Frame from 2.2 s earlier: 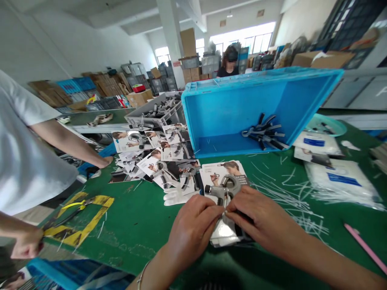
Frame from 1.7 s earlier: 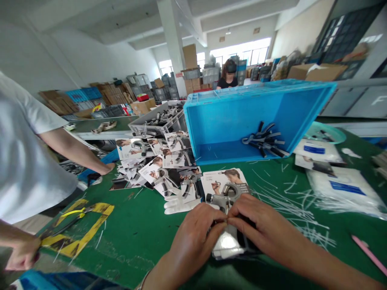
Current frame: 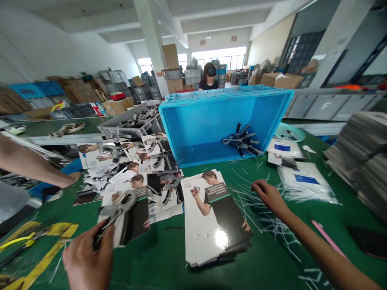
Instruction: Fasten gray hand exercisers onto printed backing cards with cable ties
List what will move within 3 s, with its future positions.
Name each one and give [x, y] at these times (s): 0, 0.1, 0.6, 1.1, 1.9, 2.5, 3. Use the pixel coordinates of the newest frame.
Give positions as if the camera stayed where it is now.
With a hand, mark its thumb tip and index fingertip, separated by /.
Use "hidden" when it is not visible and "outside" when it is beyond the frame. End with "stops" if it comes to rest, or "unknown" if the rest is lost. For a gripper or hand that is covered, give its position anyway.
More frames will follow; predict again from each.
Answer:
printed backing card: [127, 213] [110, 227] [116, 238] stops
gray hand exerciser: [119, 212] [105, 229] [111, 239] stops
printed backing card: [215, 216] [215, 216] [218, 216] [209, 216] [201, 214] [193, 215] [194, 216]
white cable tie: [144, 236] [136, 237] [99, 244] [99, 244] [99, 244] hidden hidden
white cable tie: hidden hidden hidden [237, 173] [206, 170] [189, 194] [191, 192]
left hand: [114, 231]/[106, 224] [102, 244]/[96, 243] [200, 211]/[187, 191] [193, 204]/[185, 191] [174, 212]/[170, 196] [162, 213]/[161, 198] [154, 211]/[160, 204]
right hand: [253, 185]/[252, 188] [255, 183]/[254, 187] [241, 160]/[243, 158] [239, 173]/[240, 171] [200, 179]/[196, 181] [186, 197]/[179, 198] [189, 195]/[182, 193]

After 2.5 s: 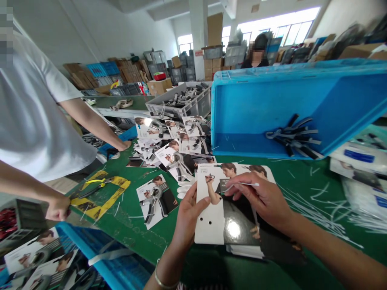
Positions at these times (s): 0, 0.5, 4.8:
white cable tie: [243, 184] [245, 183] [219, 192]
left hand: [209, 196]/[204, 180] [199, 190]/[204, 186] [211, 200]/[213, 210]
right hand: [239, 187]/[230, 186] [242, 186]/[234, 181] [225, 190]/[219, 193]

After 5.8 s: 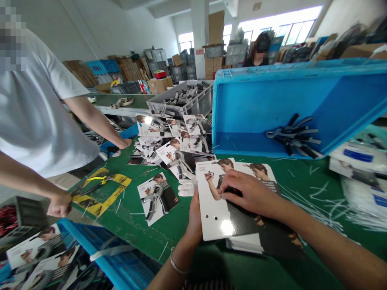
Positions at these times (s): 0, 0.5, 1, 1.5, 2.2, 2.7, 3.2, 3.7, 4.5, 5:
printed backing card: [227, 201] [238, 196] [245, 202] [250, 202] [263, 201] [249, 198] [233, 189] [231, 189] stops
white cable tie: [220, 193] [243, 183] [244, 196] [248, 198] [258, 197] [248, 203] [229, 195] [228, 197] [232, 194] [229, 201]
white cable tie: hidden hidden hidden [285, 160] [270, 178] [296, 149] [229, 168] [228, 173] [219, 178] [214, 185]
left hand: [214, 194]/[211, 186] [221, 196]/[214, 181] [235, 192]/[222, 184] [230, 192]/[222, 182] [238, 189]/[245, 185] [223, 212]/[218, 215] [209, 186]/[206, 180] [209, 190]/[206, 183] [214, 196]/[214, 190] [216, 194]/[205, 184]
right hand: [223, 194]/[221, 195] [254, 174]/[246, 173] [295, 160]/[298, 156] [287, 161]/[289, 160] [295, 174]/[291, 161] [279, 157]/[276, 159] [224, 169]/[223, 171] [221, 178]/[218, 179] [220, 180]/[218, 180] [219, 190]/[213, 186]

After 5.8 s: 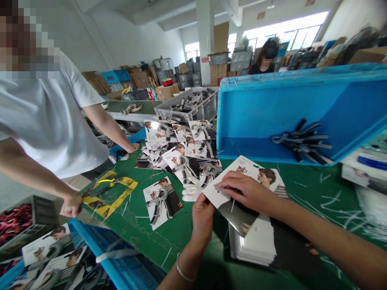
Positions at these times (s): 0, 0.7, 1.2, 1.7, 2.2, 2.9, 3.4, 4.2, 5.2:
printed backing card: [235, 194] [239, 194] [257, 213] [259, 217] [259, 217] [259, 226] stops
gray hand exerciser: hidden hidden [304, 148] [304, 151] [269, 188] [271, 210] [271, 209] [270, 208] [273, 210]
white cable tie: [232, 205] [253, 211] [269, 215] [271, 215] [269, 209] [266, 200] [267, 200] [267, 197] [269, 198]
white cable tie: [218, 189] [228, 189] [252, 226] [257, 226] [257, 226] [259, 230] [259, 230] [260, 232] [269, 236]
left hand: [218, 197]/[215, 187] [218, 187]/[215, 181] [244, 215]/[227, 194] [210, 185]/[210, 178] [251, 187]/[255, 177] [269, 192]/[270, 190] [270, 193]/[271, 193] [269, 192]/[271, 191] [282, 208]/[282, 213]
right hand: [223, 192]/[216, 189] [227, 192]/[225, 192] [296, 159]/[299, 157] [318, 151]/[307, 161] [314, 198]/[294, 218] [277, 206]/[274, 208] [284, 216]/[278, 211] [276, 202]/[277, 208] [276, 201]/[271, 196]

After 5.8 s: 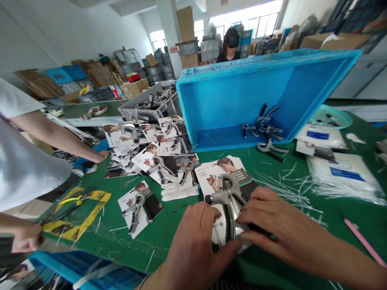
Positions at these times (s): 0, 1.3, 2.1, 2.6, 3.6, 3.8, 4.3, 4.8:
printed backing card: [235, 213] [236, 211] [237, 212] [239, 213] [234, 210] [231, 207] [144, 182] [124, 211]
gray hand exerciser: [229, 200] [230, 196] [231, 196] [232, 195] [227, 193] [226, 188] [138, 184] [120, 210]
white cable tie: [229, 226] [225, 211] [225, 216] [224, 221] [218, 216] [211, 219] [129, 210] hidden
left hand: [235, 244]/[222, 223] [220, 213]/[221, 214] [223, 219]/[225, 220] [221, 223]/[221, 231] [220, 222]/[218, 214] [215, 218]/[215, 209] [139, 209]/[133, 206] [142, 208]/[123, 202]
right hand: [246, 237]/[240, 232] [234, 216]/[231, 218] [232, 220]/[231, 222] [229, 223]/[232, 231] [223, 217]/[221, 217] [220, 217]/[219, 222] [278, 164]/[274, 164] [258, 175]/[259, 172]

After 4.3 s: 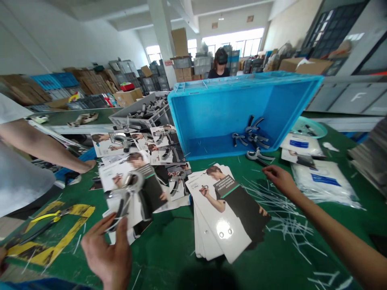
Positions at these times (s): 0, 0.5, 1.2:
printed backing card: [133, 192] [109, 224] [109, 224]
gray hand exerciser: [126, 194] [105, 223] [105, 223]
printed backing card: [227, 209] [227, 209] [203, 199]
white cable tie: hidden [248, 183] [258, 168]
left hand: [126, 222]/[120, 218] [129, 220]/[109, 214] [183, 191]/[185, 180]
right hand: [266, 172]/[262, 172] [248, 182]/[250, 180] [259, 159]/[257, 158]

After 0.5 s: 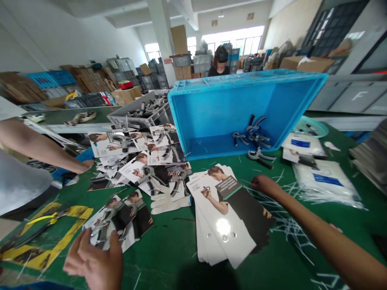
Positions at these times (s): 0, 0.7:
printed backing card: [229, 211] [204, 200]
white cable tie: [248, 183] [258, 168]
left hand: [127, 223]/[106, 218] [184, 193]/[185, 182]
right hand: [249, 182]/[250, 180] [260, 160]/[257, 158]

